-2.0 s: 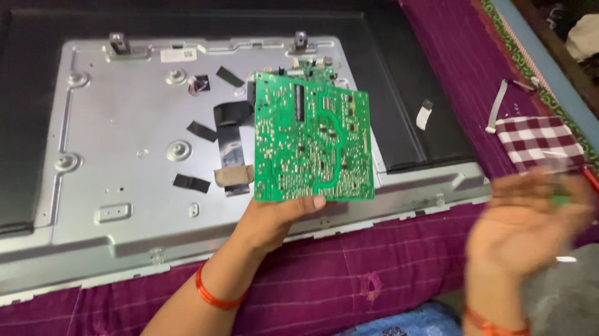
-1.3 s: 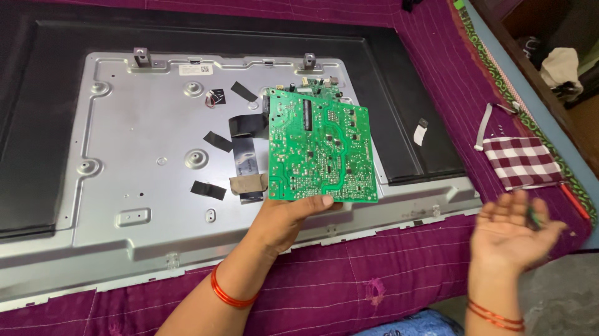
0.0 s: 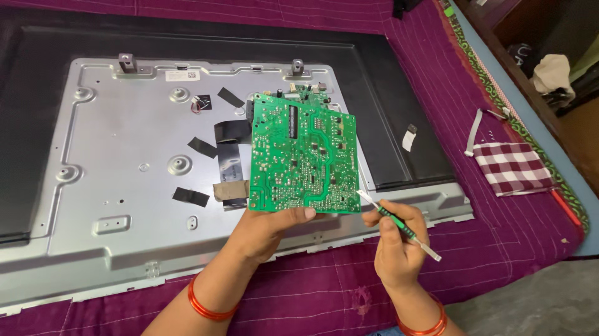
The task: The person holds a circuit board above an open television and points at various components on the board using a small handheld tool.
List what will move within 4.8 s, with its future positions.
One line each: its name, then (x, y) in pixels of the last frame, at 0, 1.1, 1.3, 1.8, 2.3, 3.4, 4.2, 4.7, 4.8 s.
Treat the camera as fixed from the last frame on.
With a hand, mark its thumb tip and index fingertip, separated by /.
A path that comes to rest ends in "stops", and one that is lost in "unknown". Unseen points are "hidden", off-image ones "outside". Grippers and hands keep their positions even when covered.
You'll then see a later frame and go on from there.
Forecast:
green circuit board: (304, 156) (305, 157) (308, 159) (315, 157) (328, 155) (323, 157) (311, 158) (295, 152) (297, 152)
green and black metal pry tool: (399, 225) (382, 235) (383, 236) (386, 243) (383, 244) (385, 241) (503, 192) (381, 208) (380, 208)
left hand: (311, 211)/(313, 181) (314, 212)/(315, 184) (317, 218)/(322, 190) (319, 222)/(325, 188) (322, 224)/(328, 192) (321, 220)/(325, 192) (314, 213)/(314, 179) (303, 205)/(301, 177) (305, 204)/(303, 177)
right hand: (387, 220)/(388, 205) (365, 228)/(367, 214) (366, 229)/(366, 216) (367, 235)/(367, 223) (363, 236)/(365, 222) (365, 233)/(363, 226) (511, 192)/(512, 177) (389, 211)/(378, 182) (383, 208)/(374, 183)

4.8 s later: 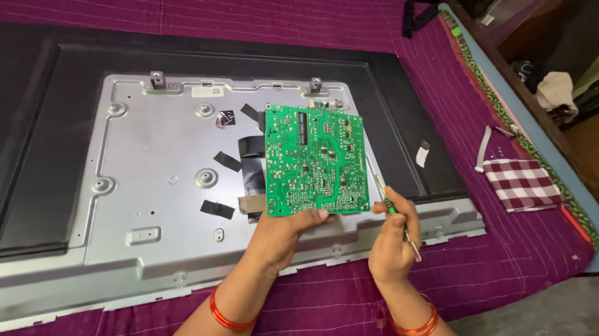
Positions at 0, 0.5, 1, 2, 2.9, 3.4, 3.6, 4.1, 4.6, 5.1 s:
green circuit board: (316, 161) (317, 162) (318, 164) (319, 162) (332, 161) (330, 160) (324, 160) (324, 164) stops
green and black metal pry tool: (396, 217) (419, 212) (414, 214) (416, 223) (401, 240) (394, 245) (387, 249) (390, 256) stops
left hand: (324, 211)/(321, 185) (324, 213)/(323, 189) (323, 216)/(320, 189) (323, 216)/(320, 187) (330, 224)/(333, 183) (342, 240)/(344, 198) (346, 240)/(344, 205) (337, 235)/(337, 205) (333, 232)/(333, 200) (335, 231)/(334, 201)
right hand: (399, 216)/(389, 192) (421, 211)/(415, 188) (413, 214)/(407, 192) (416, 222)/(410, 199) (389, 233)/(385, 216) (384, 242)/(381, 222) (376, 246)/(373, 225) (375, 250)/(369, 231) (370, 249)/(365, 235) (371, 249)/(364, 235)

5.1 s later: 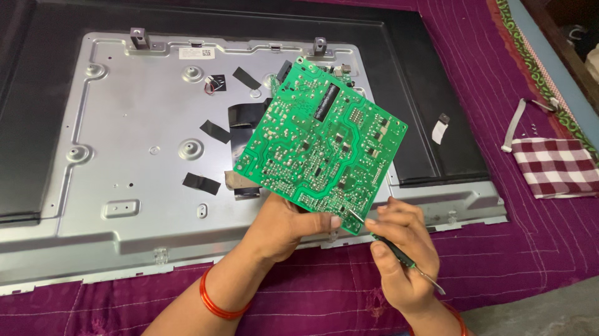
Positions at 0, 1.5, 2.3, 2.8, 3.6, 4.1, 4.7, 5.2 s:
green circuit board: (322, 147) (327, 159) (326, 157) (327, 156) (323, 146) (308, 133) (317, 134) (317, 113)
green and black metal pry tool: (396, 251) (403, 249) (392, 256) (390, 261) (446, 195) (450, 183) (457, 191) (422, 212)
left hand: (335, 221)/(336, 187) (335, 225)/(338, 183) (335, 226)/(337, 186) (335, 225)/(337, 188) (329, 218)/(332, 172) (327, 187)/(318, 151) (339, 199)/(330, 156) (345, 166)/(330, 129)
right hand: (375, 243)/(369, 227) (381, 243)/(374, 228) (362, 242)/(363, 231) (363, 248)/(362, 231) (444, 187)/(430, 169) (447, 173)/(439, 156) (459, 185)/(445, 166) (418, 203)/(408, 184)

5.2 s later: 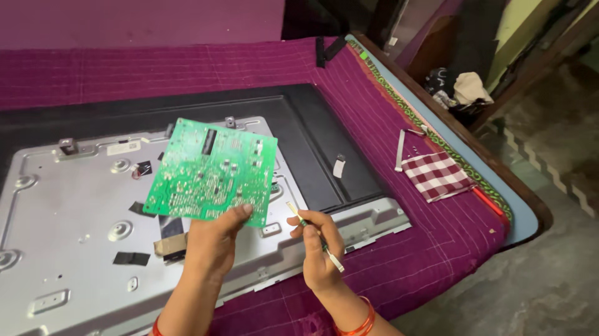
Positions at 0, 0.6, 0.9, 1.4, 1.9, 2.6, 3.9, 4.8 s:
green circuit board: (213, 173) (218, 187) (220, 192) (220, 193) (216, 192) stops
green and black metal pry tool: (315, 235) (314, 243) (319, 254) (314, 251) (310, 248) (310, 246) (308, 242) (304, 237)
left hand: (245, 211)/(231, 183) (246, 236)/(244, 207) (241, 246)/(243, 215) (239, 248)/(243, 213) (239, 250)/(246, 211) (232, 249)/(245, 211) (238, 245)/(246, 211) (243, 243)/(249, 209)
right hand: (310, 228)/(301, 214) (303, 239)/(299, 219) (311, 248)/(303, 228) (295, 243)/(294, 228) (291, 239)/(290, 224) (292, 240)/(288, 228) (288, 233)/(286, 221) (288, 229)/(281, 219)

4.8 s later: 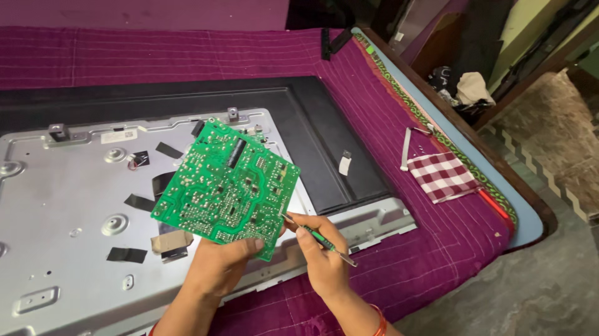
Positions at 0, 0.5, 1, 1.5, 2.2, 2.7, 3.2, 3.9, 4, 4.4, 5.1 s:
left hand: (258, 245)/(263, 209) (254, 245)/(259, 210) (248, 248)/(257, 212) (247, 251)/(257, 214) (249, 250)/(258, 211) (249, 249)/(258, 211) (248, 250)/(258, 212) (252, 249)/(257, 210) stops

